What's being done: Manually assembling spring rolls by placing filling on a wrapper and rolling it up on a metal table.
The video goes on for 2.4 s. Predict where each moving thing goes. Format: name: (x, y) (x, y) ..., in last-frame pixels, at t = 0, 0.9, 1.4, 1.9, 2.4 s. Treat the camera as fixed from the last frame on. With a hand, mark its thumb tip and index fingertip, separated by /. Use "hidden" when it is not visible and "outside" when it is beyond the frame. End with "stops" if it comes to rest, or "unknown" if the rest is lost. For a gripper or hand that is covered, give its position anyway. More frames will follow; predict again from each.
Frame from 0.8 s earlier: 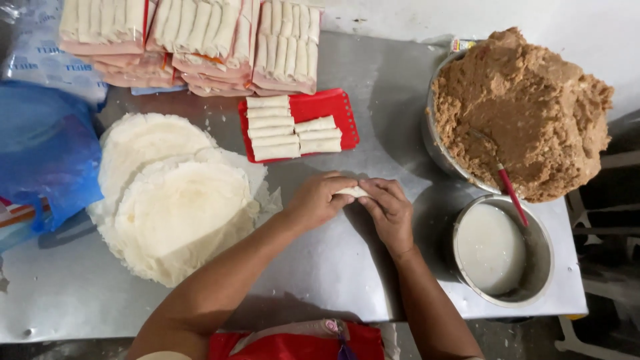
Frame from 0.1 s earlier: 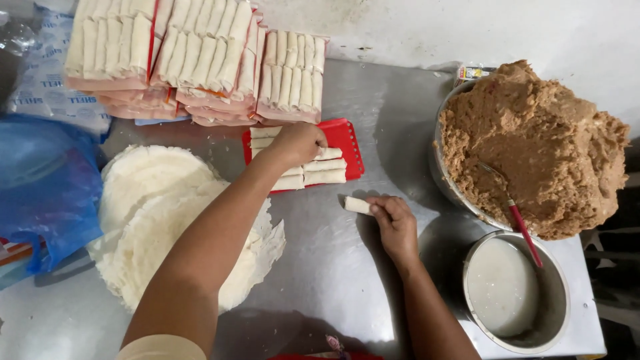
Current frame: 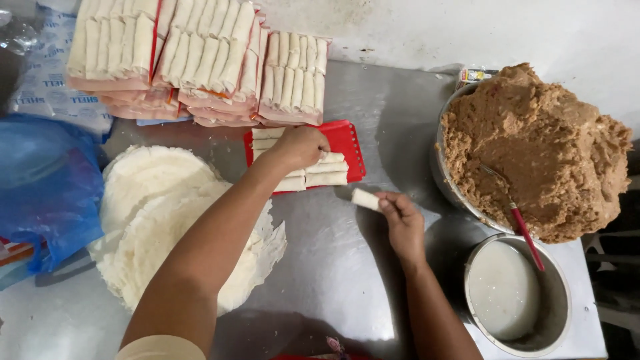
freshly wrapped spring roll: (367, 200) (323, 152) stops
thin round spring roll wrapper: (190, 245) (190, 245) (190, 245) (206, 273) (317, 243)
left hand: (322, 156)/(330, 153) (298, 197)/(284, 141) (207, 241)/(167, 208) (229, 262)/(226, 258) (287, 257)/(289, 246)
right hand: (383, 200)/(377, 196) (327, 150)/(324, 144) (342, 182)/(337, 162) (279, 259)/(294, 197) (350, 223)/(356, 202)

